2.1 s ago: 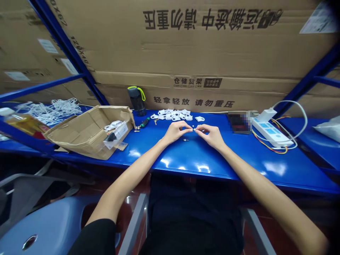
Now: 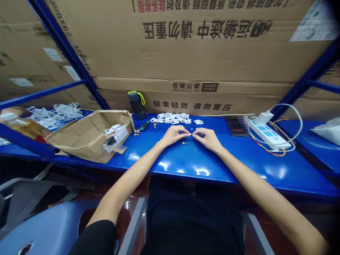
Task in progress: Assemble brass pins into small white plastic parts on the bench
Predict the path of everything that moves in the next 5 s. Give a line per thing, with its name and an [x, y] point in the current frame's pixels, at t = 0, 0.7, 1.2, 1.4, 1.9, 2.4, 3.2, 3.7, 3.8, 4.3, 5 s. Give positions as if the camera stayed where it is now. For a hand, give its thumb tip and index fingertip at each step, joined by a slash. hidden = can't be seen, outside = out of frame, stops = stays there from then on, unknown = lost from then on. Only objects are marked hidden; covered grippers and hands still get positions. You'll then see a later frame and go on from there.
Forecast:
brass pin with white plastic collar: [191, 135] [184, 141] stops
brass pin: hidden hidden hidden hidden hidden [179, 129] [190, 133] stops
small white plastic collar: hidden hidden hidden hidden hidden [201, 132] [191, 133] stops
left hand: [190, 135]/[190, 135] [188, 131]/[188, 132] [185, 128]/[185, 129] [182, 125]/[182, 127] [180, 129]/[178, 129] [180, 130]/[179, 130] [191, 133]/[190, 134] [192, 134]/[193, 134] [192, 133]/[193, 132] [191, 136]/[192, 134] [192, 133]/[192, 132]
right hand: [193, 135]/[192, 136] [187, 141]/[187, 142] [187, 141]/[187, 142] [189, 139]/[188, 141] [202, 134]/[201, 131] [203, 133]/[201, 133] [193, 135]/[191, 134] stops

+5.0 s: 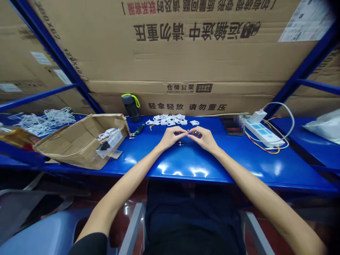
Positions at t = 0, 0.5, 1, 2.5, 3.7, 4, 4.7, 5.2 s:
small white plastic collar: [188, 133] [189, 134] [196, 128] [198, 133] [191, 132] [190, 133] stops
right hand: [189, 136]/[188, 135] [189, 135]/[190, 137] [197, 129]/[195, 129] [199, 134]/[198, 134] [191, 136]/[190, 134] stops

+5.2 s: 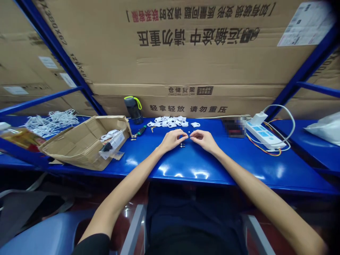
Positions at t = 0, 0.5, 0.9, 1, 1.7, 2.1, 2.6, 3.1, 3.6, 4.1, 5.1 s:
brass pin: [189, 137] [189, 135] [189, 136] [189, 137] [188, 137] [187, 138] [186, 140] [183, 141] stops
small white plastic collar: [190, 137] [190, 136] [189, 136] [189, 137] [189, 137] [188, 138] [186, 140] [183, 141] stops
left hand: [188, 137]/[188, 138] [188, 136]/[188, 136] [189, 137]/[189, 137] [189, 138]/[189, 137] [188, 137]/[187, 137] [187, 138]/[187, 139] [186, 139]/[186, 139] [184, 141]/[184, 141] [181, 142]/[182, 141] [181, 142]/[181, 141] [177, 134]/[177, 134]
right hand: [190, 138]/[190, 138] [191, 137]/[191, 137] [190, 137]/[190, 138] [190, 137]/[190, 138] [190, 137]/[189, 138] [189, 139]/[189, 141] [188, 140]/[187, 141] [188, 141]/[186, 142] [186, 141]/[184, 142] [186, 141]/[184, 142] [198, 137]/[198, 136]

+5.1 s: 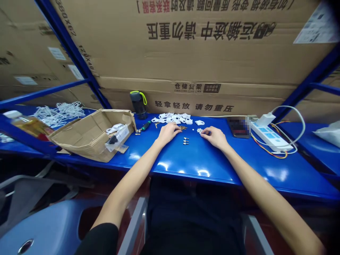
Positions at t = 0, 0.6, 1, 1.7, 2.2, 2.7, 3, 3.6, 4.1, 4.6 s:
brass pin: hidden [179, 129] [179, 129] [188, 129] [192, 131] stops
small white plastic collar: hidden [201, 133] [201, 133] [196, 134] stops
left hand: [181, 131]/[181, 131] [180, 130]/[179, 130] [180, 130]/[179, 130] [188, 129]/[187, 130] [191, 132]/[192, 132] stops
right hand: [202, 134]/[201, 134] [202, 134]/[201, 134] [202, 135]/[201, 135] [196, 134]/[197, 134] [195, 134]/[194, 133] stops

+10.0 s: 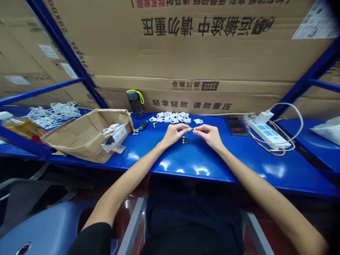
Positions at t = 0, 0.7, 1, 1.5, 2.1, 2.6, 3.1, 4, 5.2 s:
brass pin: [191, 129] [191, 129] [191, 131] [191, 132] [191, 132] [191, 131] [189, 132] [184, 135] [184, 135]
small white plastic collar: [193, 129] [193, 130] [192, 132] [191, 132] [191, 132] [192, 131] [190, 132] [184, 135] [184, 135]
left hand: [191, 130]/[191, 130] [191, 131]/[191, 130] [191, 132]/[191, 131] [191, 133]/[191, 131] [190, 132]/[191, 131] [190, 133]/[191, 131] [188, 132]/[189, 132] [183, 134]/[183, 135] [174, 145]/[176, 139]
right hand: [193, 132]/[194, 130] [194, 131]/[194, 131] [193, 132]/[192, 133] [193, 132]/[192, 133] [193, 132]/[192, 133] [193, 132]/[192, 133] [193, 132]/[192, 134] [188, 135]/[187, 136] [200, 145]/[198, 138]

